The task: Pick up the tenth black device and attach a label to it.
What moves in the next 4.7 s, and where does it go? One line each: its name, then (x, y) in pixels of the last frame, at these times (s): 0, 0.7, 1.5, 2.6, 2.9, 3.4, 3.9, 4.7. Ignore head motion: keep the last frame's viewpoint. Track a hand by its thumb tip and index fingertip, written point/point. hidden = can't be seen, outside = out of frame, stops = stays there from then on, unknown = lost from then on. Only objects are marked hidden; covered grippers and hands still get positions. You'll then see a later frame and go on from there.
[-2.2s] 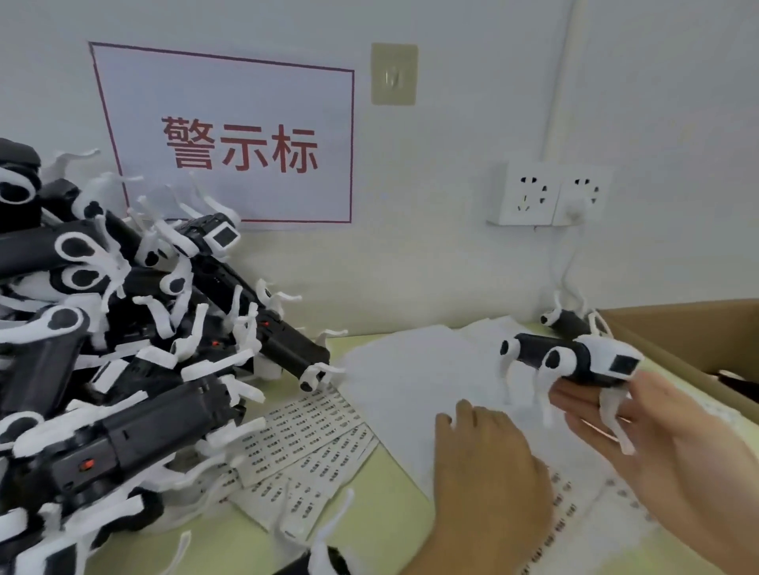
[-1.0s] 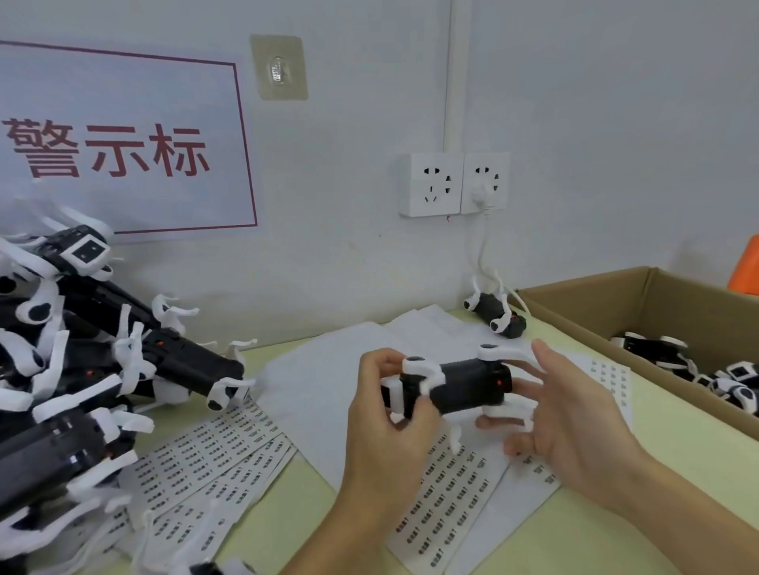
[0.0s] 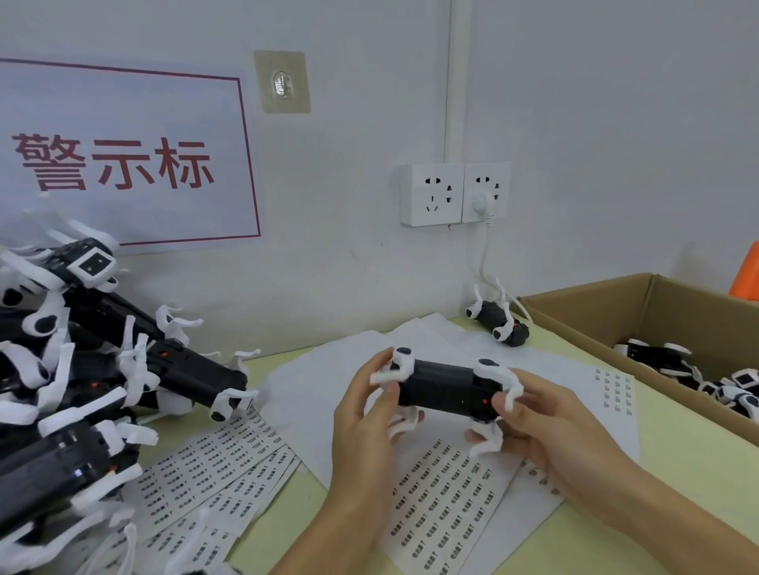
black and white robot dog toy: (446, 389) (444, 388) (395, 372) (378, 369) stops
white sheet of label stickers: (448, 486) (448, 486) (448, 486) (448, 486) (473, 472) (465, 464) (467, 460) (471, 451)
left hand: (394, 381)/(403, 349) (403, 375)/(388, 344) (396, 381)/(369, 375) (432, 430)/(440, 440) (527, 510)/(491, 408) (490, 453)/(470, 396) (496, 457)/(469, 420) (477, 433)/(466, 449)
right hand: (489, 399)/(466, 377) (502, 417)/(477, 384) (468, 442)/(457, 406) (521, 414)/(495, 396) (544, 413)/(526, 386) (516, 410)/(523, 453) (477, 460)/(473, 469) (470, 445)/(476, 471)

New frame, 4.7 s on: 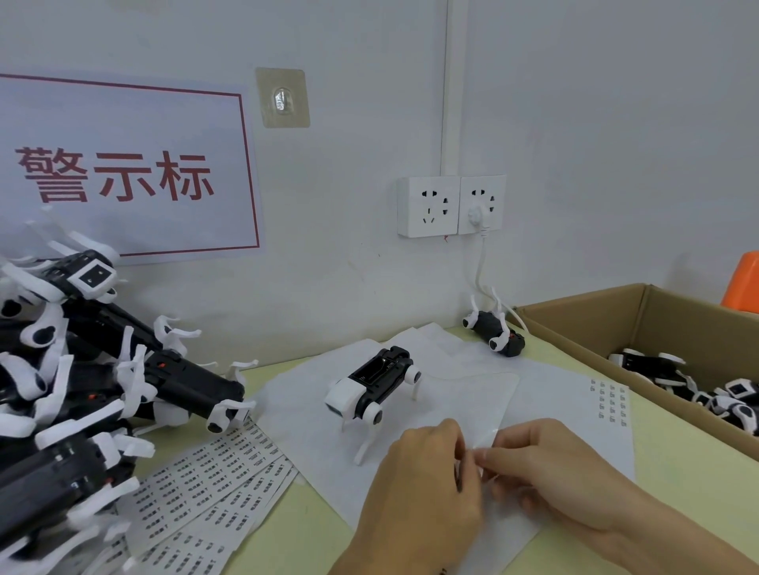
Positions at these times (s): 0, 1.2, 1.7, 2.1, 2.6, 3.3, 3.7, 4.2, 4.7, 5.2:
small white label sticker: hidden hidden hidden hidden hidden hidden (457, 437) (466, 449) (457, 407) (445, 416)
white sheet of label stickers: (467, 462) (471, 474) (472, 478) (479, 478) (483, 480) (468, 472) (473, 485) stops
left hand: (473, 444)/(462, 461) (456, 435)/(456, 465) (460, 444)/(481, 456) (461, 457)/(475, 463) (465, 454)/(476, 458) (471, 460)/(467, 464) (466, 442)/(456, 446) (456, 452)/(472, 456) (438, 421)/(452, 422) (442, 417)/(451, 428)
right hand: (466, 456)/(473, 482) (469, 451)/(472, 481) (479, 458)/(490, 482) (486, 462)/(495, 481) (487, 459)/(497, 478) (498, 468)/(517, 511) (486, 422)/(487, 452) (464, 452)/(461, 456) (485, 437)/(450, 417) (469, 449)/(432, 419)

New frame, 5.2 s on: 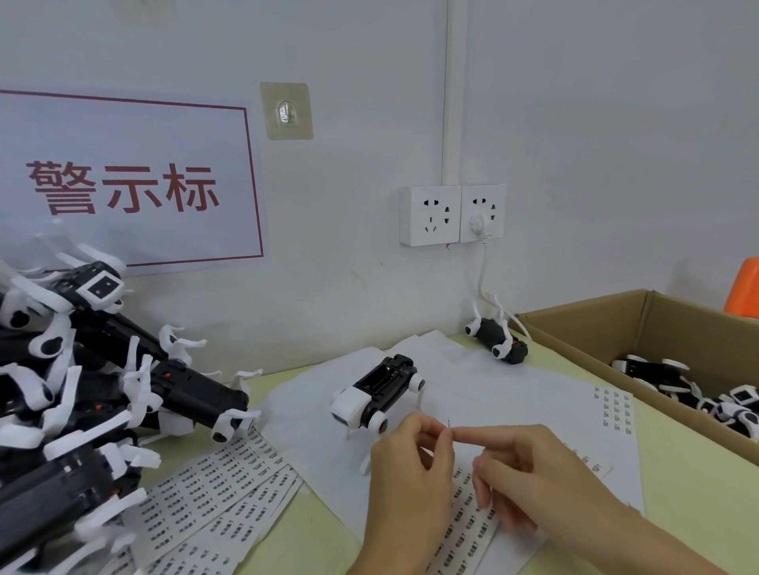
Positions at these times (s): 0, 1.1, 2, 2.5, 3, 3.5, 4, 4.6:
small white label sticker: (449, 426) hidden (484, 447) (478, 420) (470, 434) (471, 441) (480, 435) (475, 442)
left hand: (446, 427)/(456, 437) (445, 432)/(451, 448) (494, 488)/(496, 451) (458, 434)/(475, 433) (463, 431)/(470, 452) (466, 439)/(475, 460) (451, 437)/(464, 448) (394, 415)/(363, 366)
right hand: (474, 459)/(437, 428) (490, 442)/(465, 449) (488, 446)/(483, 472) (485, 427)/(470, 429) (476, 427)/(463, 438) (476, 432)/(472, 442) (486, 427)/(484, 442) (483, 434)/(479, 447)

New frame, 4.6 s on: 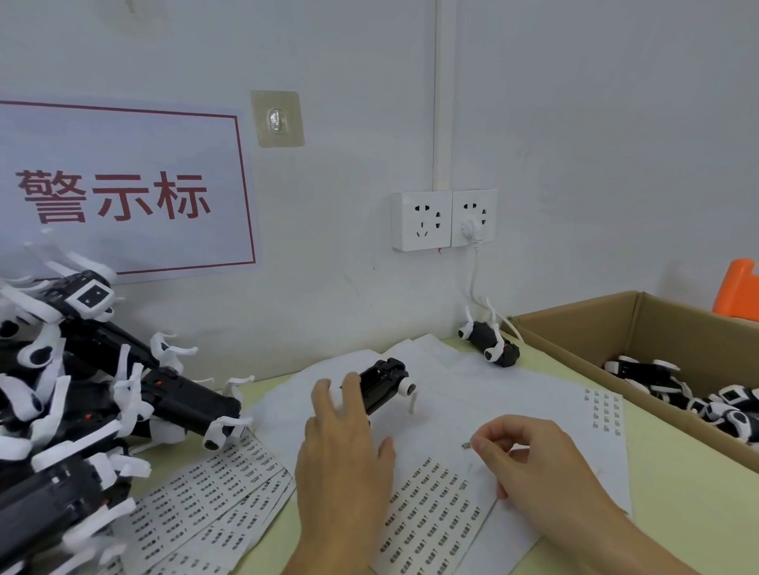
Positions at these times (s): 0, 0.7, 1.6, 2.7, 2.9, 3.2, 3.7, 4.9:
black and white robot dog toy: (370, 390) (436, 413) (459, 464) (460, 475) stops
small white label sticker: (466, 446) (495, 400) (492, 411) (482, 458) (478, 454) (478, 454) (477, 455) hidden
left hand: (386, 420)/(354, 372) (435, 429)/(408, 426) (482, 480)/(474, 441) (492, 485)/(479, 402) (492, 483)/(478, 400) (492, 474)/(478, 398) (485, 465)/(480, 401) (480, 466)/(484, 406)
right hand: (474, 438)/(470, 451) (499, 389)/(492, 405) (493, 404)/(487, 422) (475, 441)/(479, 460) (475, 440)/(479, 461) (475, 440)/(475, 457) (476, 444)/(476, 457) (479, 467)/(485, 454)

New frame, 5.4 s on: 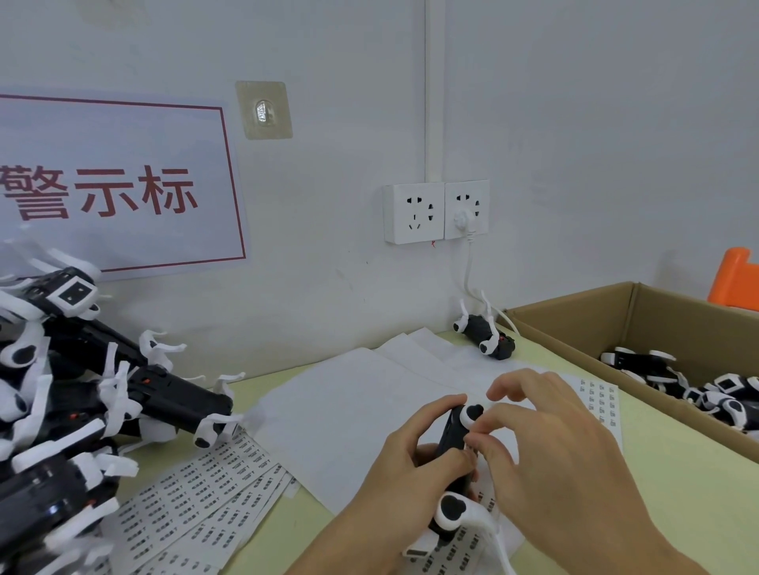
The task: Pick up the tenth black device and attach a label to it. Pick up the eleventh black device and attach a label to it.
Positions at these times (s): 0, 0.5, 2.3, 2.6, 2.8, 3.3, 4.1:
black and white robot dog toy: (451, 468) (448, 467) hidden (436, 463) (446, 467) (445, 436) (440, 405)
small white label sticker: hidden (465, 442) hidden (450, 434) (463, 446) (472, 416) (461, 403)
right hand: (471, 458)/(480, 450) (495, 404)/(482, 417) (491, 470)/(426, 447) (498, 449)/(450, 446) (493, 405)/(469, 376) (489, 386)/(467, 378) (491, 396)/(478, 386)

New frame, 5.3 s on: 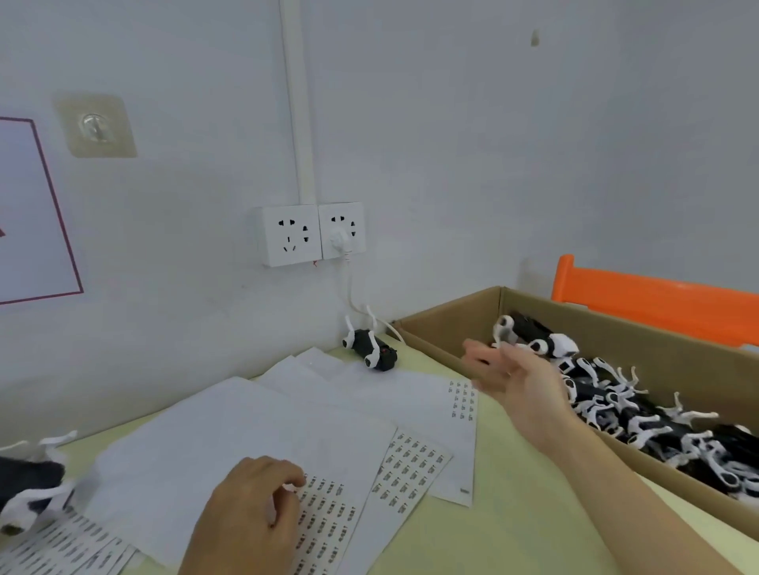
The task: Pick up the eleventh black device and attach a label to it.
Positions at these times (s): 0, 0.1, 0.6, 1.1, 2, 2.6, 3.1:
black and white robot dog toy: (528, 332) (514, 356) hidden hidden hidden hidden hidden
black and white robot dog toy: hidden hidden hidden outside outside outside (318, 395)
left hand: (275, 502)/(302, 495) (280, 517)/(302, 512) (308, 484)/(314, 480) (255, 441)/(268, 425) unknown
right hand: (498, 345)/(468, 344) (478, 357)/(449, 365) (365, 454)/(343, 441) (349, 452)/(349, 476) unknown

